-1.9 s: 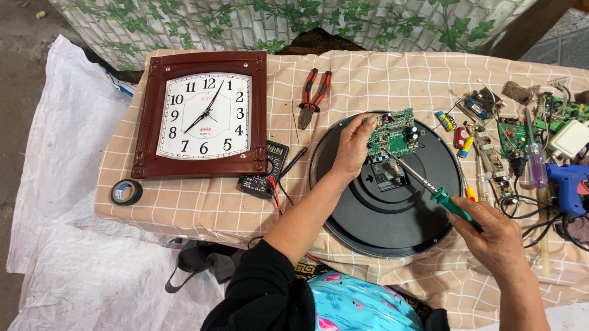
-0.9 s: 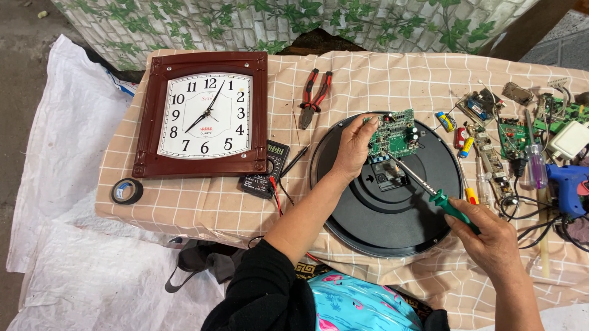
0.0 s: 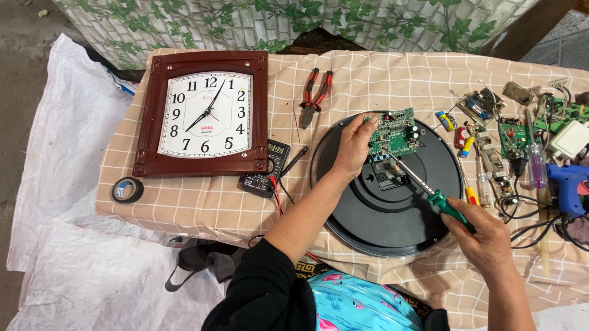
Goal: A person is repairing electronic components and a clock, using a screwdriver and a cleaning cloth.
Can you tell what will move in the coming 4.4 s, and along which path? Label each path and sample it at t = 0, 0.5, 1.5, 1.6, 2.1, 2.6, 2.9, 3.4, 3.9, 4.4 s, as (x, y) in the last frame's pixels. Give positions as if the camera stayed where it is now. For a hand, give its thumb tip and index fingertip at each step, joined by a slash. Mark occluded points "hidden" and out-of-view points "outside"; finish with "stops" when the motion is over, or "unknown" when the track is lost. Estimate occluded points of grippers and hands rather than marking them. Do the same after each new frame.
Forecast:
green-handled soldering iron: (438, 199) (438, 199) (442, 197) (441, 197) (453, 198) (554, 181) (554, 185) (543, 181) stops
right hand: (446, 220)/(451, 201) (445, 220)/(450, 202) (449, 218)/(454, 199) (449, 217)/(454, 198) (463, 220)/(466, 200) (543, 190)/(553, 185) (551, 197)/(563, 188) (539, 193)/(556, 184) stops

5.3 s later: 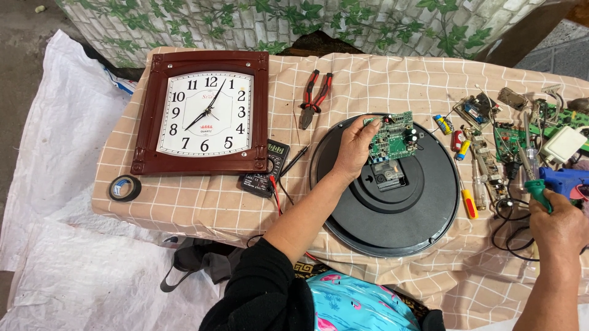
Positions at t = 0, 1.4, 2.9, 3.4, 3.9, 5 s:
green-handled soldering iron: (535, 187) (534, 187) (505, 182) (446, 198) (438, 197) (437, 197)
right hand: (533, 200)/(551, 191) (533, 198)/(549, 191) (506, 203)/(520, 186) (455, 216)/(458, 199) (447, 217)/(450, 199) (446, 219)/(449, 200)

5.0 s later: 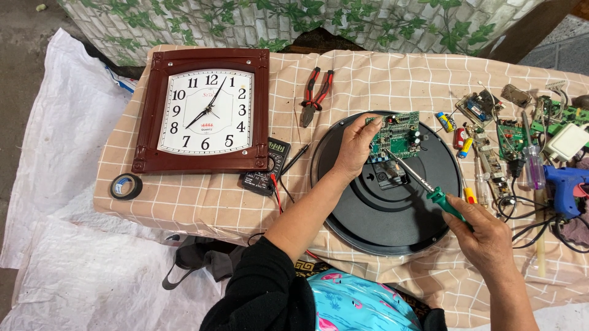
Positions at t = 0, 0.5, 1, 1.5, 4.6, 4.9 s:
right hand: (446, 217)/(449, 198) (446, 217)/(449, 197) (446, 217)/(450, 197) (446, 217)/(450, 197) (528, 135)/(540, 124) (441, 142)/(441, 127)

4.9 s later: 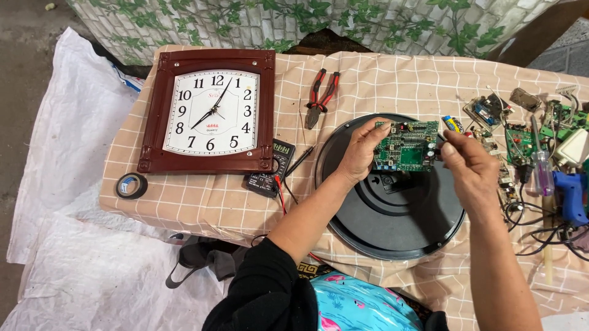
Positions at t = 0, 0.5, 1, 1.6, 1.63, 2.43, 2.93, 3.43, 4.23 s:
green circuit board: (406, 146) (410, 144) (398, 135) (406, 137) (406, 137) (395, 133) (355, 105) (346, 107) (375, 99)
left hand: (387, 128)/(394, 125) (403, 142)/(404, 119) (389, 127)/(391, 109) (395, 131)/(398, 114) (395, 131)/(398, 115) (381, 126)/(380, 112) (341, 110)/(334, 95) (335, 108)/(323, 94) (362, 95)/(349, 80)
right hand: (447, 148)/(447, 133) (443, 143)/(440, 141) (428, 127)/(430, 121) (489, 134)/(496, 125) (503, 135)/(509, 129) (575, 186)/outside (484, 205)/(500, 188) (461, 224)/(478, 202) (463, 211)/(466, 201)

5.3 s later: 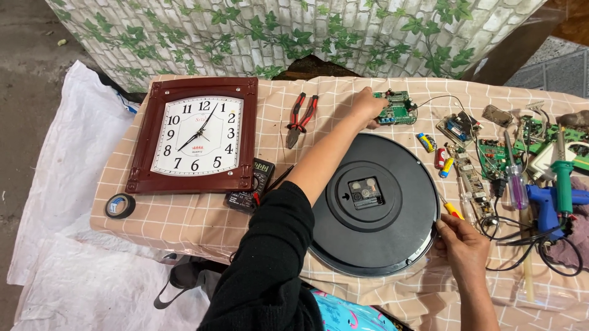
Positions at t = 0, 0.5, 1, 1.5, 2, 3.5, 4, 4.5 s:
round black wall clock: (367, 202) (367, 202) (367, 200) (366, 199) (368, 197) (368, 192) stops
pink cleaning cloth: (568, 249) (568, 249) hidden hidden hidden hidden hidden (448, 211)
left hand: (384, 101)/(369, 89) (332, 128)/(327, 107) (298, 167)/(295, 147) (294, 197)/(291, 178) (295, 183)/(290, 174) (313, 170)/(306, 168) (314, 169)/(310, 167) (313, 171)/(298, 163)

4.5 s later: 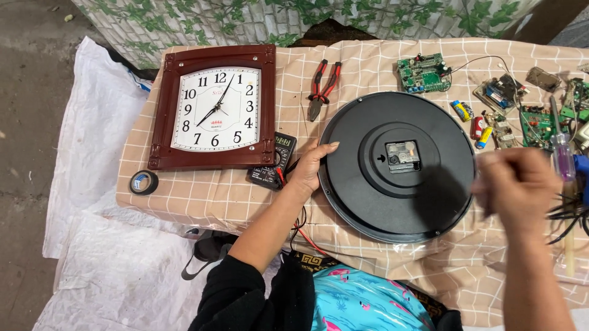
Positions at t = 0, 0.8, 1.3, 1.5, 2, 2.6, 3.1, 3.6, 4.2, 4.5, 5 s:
pink cleaning cloth: (485, 188) (412, 180) (398, 177) (408, 176) (416, 174) (399, 174) (400, 175) (424, 175) (447, 169) (393, 183) (409, 178)
left hand: (336, 148)/(318, 140) (337, 147)/(333, 142) (337, 147)/(331, 143) (338, 147)/(327, 143) (337, 147)/(320, 142) (334, 147)/(330, 143) (335, 147)/(330, 145) (338, 148)/(334, 140) (339, 147)/(322, 141) (338, 146)/(333, 144) (337, 148)/(321, 142)
right hand: (492, 155)/(498, 164) (410, 195)/(409, 171) (394, 191)/(396, 170) (406, 185)/(407, 170) (417, 180)/(418, 168) (400, 183)/(399, 171) (403, 183)/(400, 172) (428, 179)/(424, 171) (443, 177)/(448, 165) (401, 192)/(399, 183) (414, 187)/(412, 168)

